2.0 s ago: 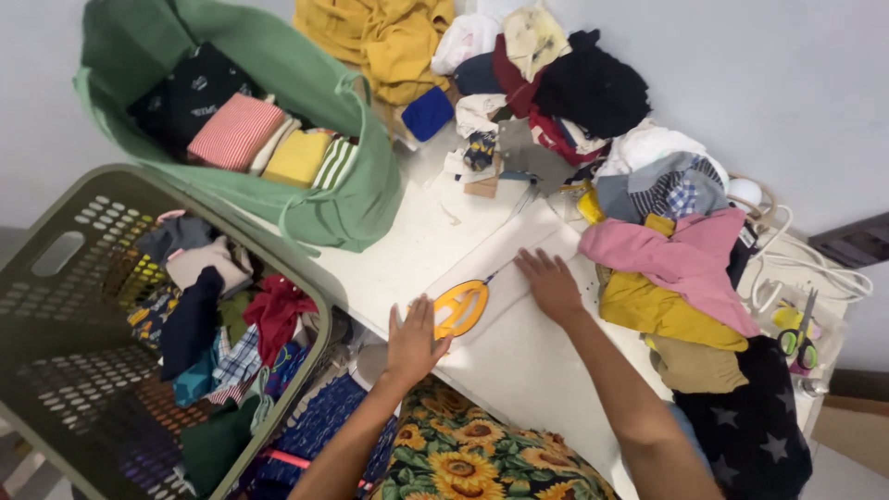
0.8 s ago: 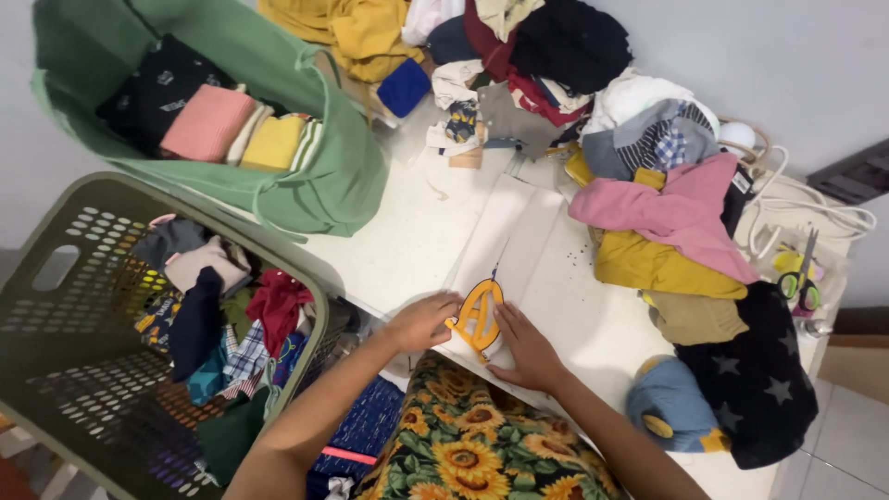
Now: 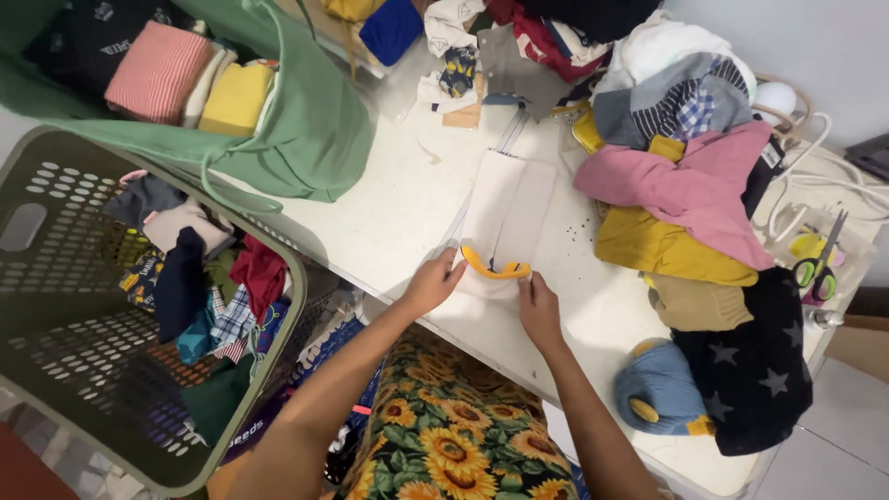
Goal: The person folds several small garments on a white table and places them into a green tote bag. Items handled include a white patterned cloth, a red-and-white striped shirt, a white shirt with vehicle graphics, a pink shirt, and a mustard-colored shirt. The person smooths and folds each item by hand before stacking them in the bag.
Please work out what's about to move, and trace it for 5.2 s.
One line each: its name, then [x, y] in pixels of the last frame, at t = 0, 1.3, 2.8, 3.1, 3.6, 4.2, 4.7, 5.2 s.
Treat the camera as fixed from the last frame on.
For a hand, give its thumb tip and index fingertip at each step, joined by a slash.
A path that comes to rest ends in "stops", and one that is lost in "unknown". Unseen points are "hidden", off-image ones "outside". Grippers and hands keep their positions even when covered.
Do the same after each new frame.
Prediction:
white shirt with orange graphic: [503, 226] [494, 222] [496, 220] [494, 220] [493, 218] [495, 232] [496, 212] [497, 203]
left hand: [467, 266]/[457, 259] [457, 260]/[456, 243] [468, 236]/[453, 241] [463, 238]/[477, 216] [471, 265]/[486, 221] [477, 251]/[472, 222] [478, 213]/[463, 186] [494, 219]/[483, 182]
right hand: [520, 279]/[521, 277] [510, 262]/[513, 247] [514, 239]/[530, 250] [512, 237]/[527, 221] [499, 267]/[502, 227] [514, 254]/[518, 224] [514, 205]/[536, 184] [497, 213]/[513, 177]

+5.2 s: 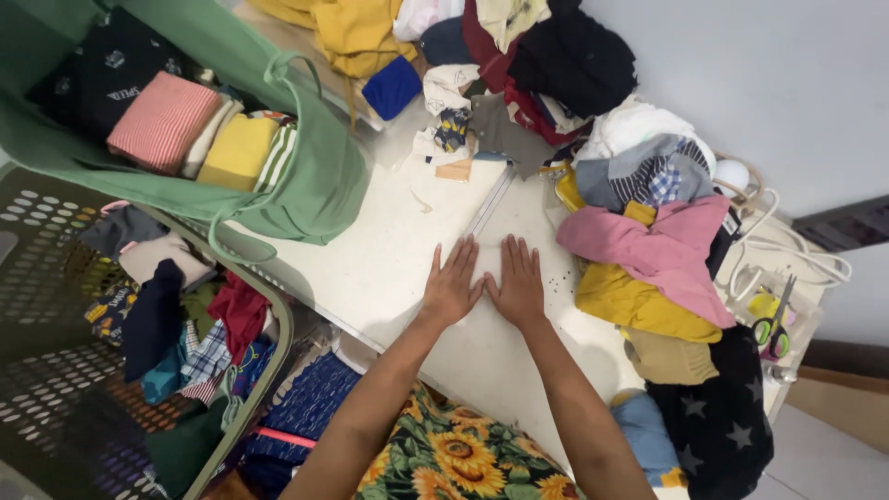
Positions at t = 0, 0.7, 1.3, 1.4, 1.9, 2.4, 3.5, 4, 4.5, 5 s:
white shirt with orange graphic: [488, 262] [479, 279] [487, 290] [484, 294] [543, 197] [91, 137] [191, 216] [221, 212] [208, 209] [208, 209]
left hand: [483, 278]/[475, 241] [476, 276]/[464, 272] [484, 283]/[474, 269] [475, 286]/[463, 266] [218, 346]/[217, 304] [158, 316]/[166, 298] [144, 305]/[147, 294] [143, 314]/[146, 302] [146, 311]/[152, 300] [140, 323]/[143, 314]
right hand: [487, 272]/[504, 238] [499, 282]/[505, 273] [507, 269]/[494, 261] [504, 269]/[495, 260] [572, 196]/[566, 170] [215, 82]/[196, 32] [246, 249]/[233, 181] [261, 249]/[255, 175] [258, 142]/[255, 119] [296, 87]/[286, 88]

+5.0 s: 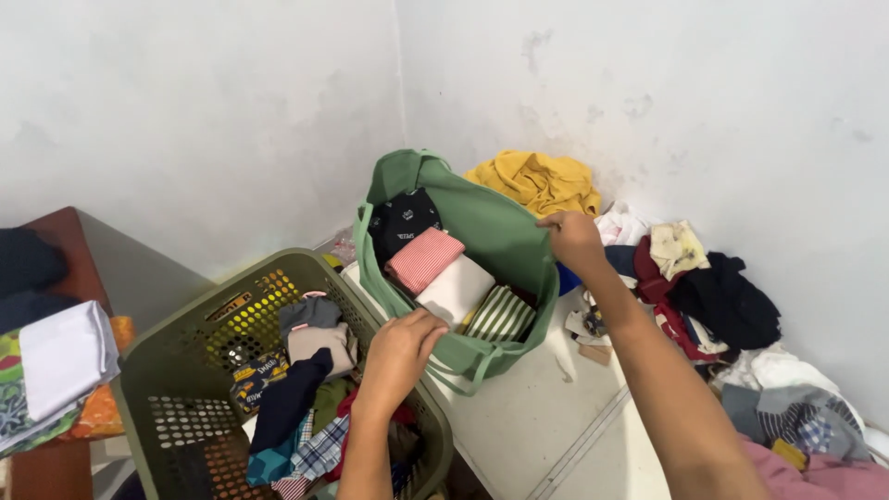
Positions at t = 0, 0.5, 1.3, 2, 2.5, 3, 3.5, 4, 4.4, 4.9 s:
pink sleeveless shirt: [820, 476] [820, 476] [789, 495] [784, 472] outside [723, 493] [673, 482] outside outside [723, 418]
left hand: [446, 333]/[443, 329] [528, 375]/[527, 366] [621, 455]/[614, 445] [593, 450]/[586, 439] outside [732, 465]/[744, 456] [619, 442]/[618, 429] [589, 458]/[563, 439] [539, 452]/[547, 443] [580, 352]/[596, 343]
right hand: [551, 225]/[541, 223] [656, 318]/[644, 307] outside outside outside outside/[782, 496] outside outside outside outside

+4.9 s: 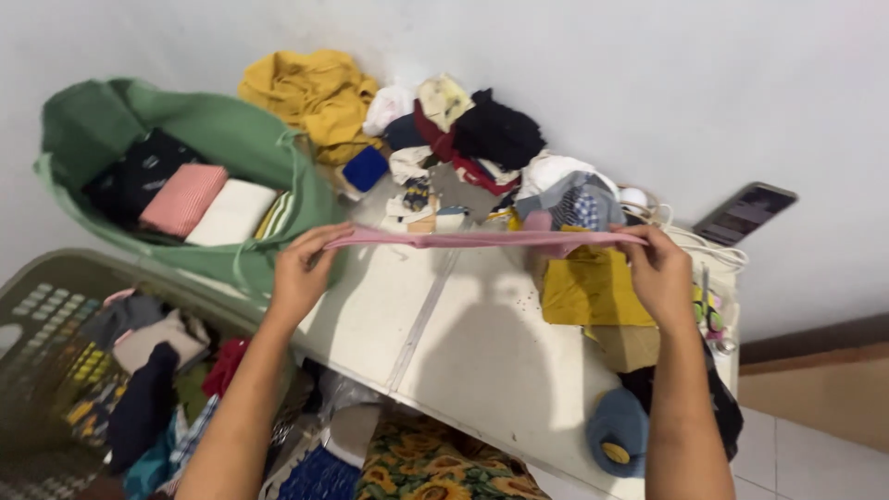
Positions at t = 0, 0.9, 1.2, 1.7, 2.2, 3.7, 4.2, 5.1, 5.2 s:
pink sleeveless shirt: [479, 240] [441, 313] [437, 314] [439, 311] [428, 310] [434, 322] [427, 327] [418, 309] [419, 310]
left hand: [338, 246]/[348, 232] [366, 342]/[355, 345] [409, 317]/[405, 291] [411, 322]/[404, 289] [410, 314]/[400, 288] [334, 363]/[316, 346] [330, 365]/[336, 362] [353, 350]/[344, 338] [373, 349]/[366, 333]
right hand: [625, 242]/[614, 234] [532, 367]/[525, 354] [514, 272]/[522, 261] [515, 272]/[523, 273] [467, 293]/[470, 272] [508, 390]/[503, 375] [513, 377]/[512, 371] [498, 315]/[501, 304] [474, 323]/[475, 317]

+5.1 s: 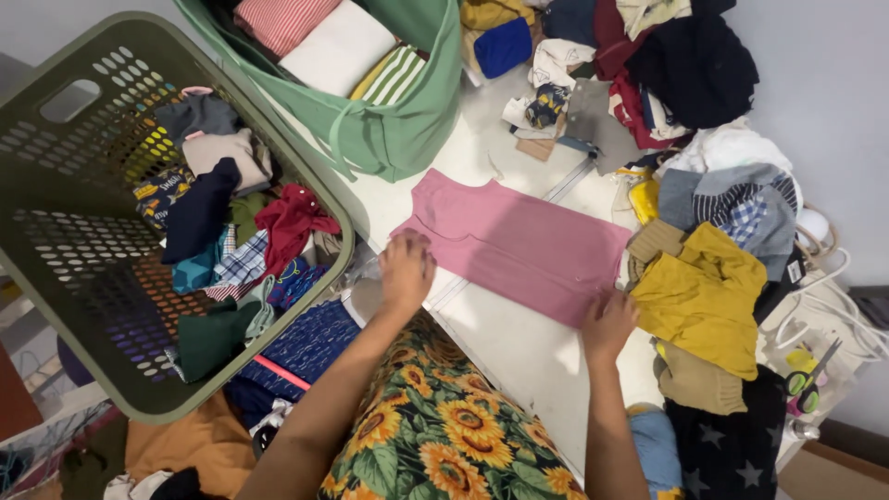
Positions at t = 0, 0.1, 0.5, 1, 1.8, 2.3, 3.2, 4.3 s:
left hand: [430, 259]/[426, 242] [450, 267]/[450, 248] [465, 274]/[458, 229] [444, 274]/[425, 222] [447, 177]/[456, 167] [428, 204]/[437, 194] [475, 245]/[490, 229] [468, 242]/[467, 194]
right hand: [596, 296]/[605, 285] [566, 291]/[570, 286] [482, 269]/[484, 237] [541, 287]/[559, 256] [591, 223]/[593, 215] [590, 284]/[591, 275] [599, 289]/[598, 278] [530, 259]/[544, 229]

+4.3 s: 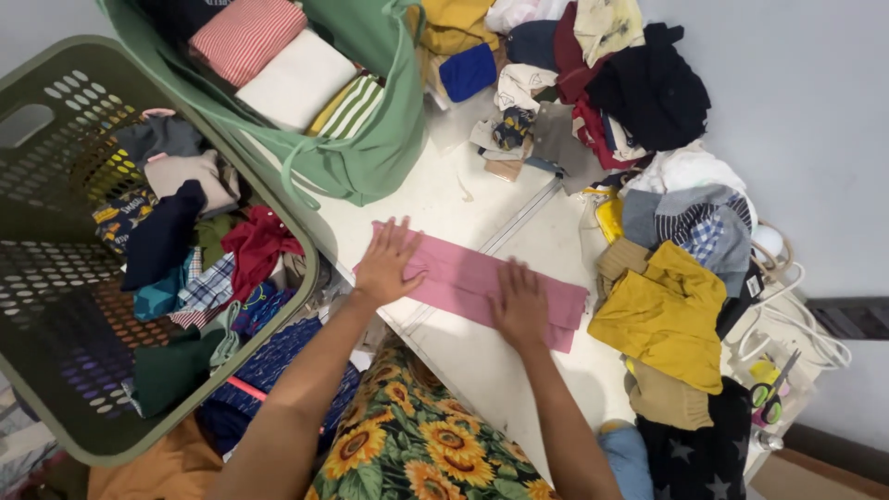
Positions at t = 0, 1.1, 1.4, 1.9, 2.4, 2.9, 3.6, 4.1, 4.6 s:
pink sleeveless shirt: [469, 283] [478, 250] [497, 246] [511, 242] [527, 239] [522, 240] [520, 238] [524, 238] [527, 242]
left hand: [428, 277]/[425, 229] [402, 259]/[397, 239] [402, 255]/[387, 231] [422, 247]/[412, 246] [456, 230]/[452, 232] [469, 264]/[477, 233] [473, 282]/[479, 232] [426, 281]/[471, 235] [451, 253]/[476, 239]
right hand: [489, 292]/[503, 261] [519, 260]/[521, 238] [417, 278]/[440, 228] [397, 308]/[431, 238] [448, 260]/[458, 234] [478, 247]/[467, 234] [513, 257]/[513, 249] [445, 289]/[484, 255] [459, 294]/[484, 262]

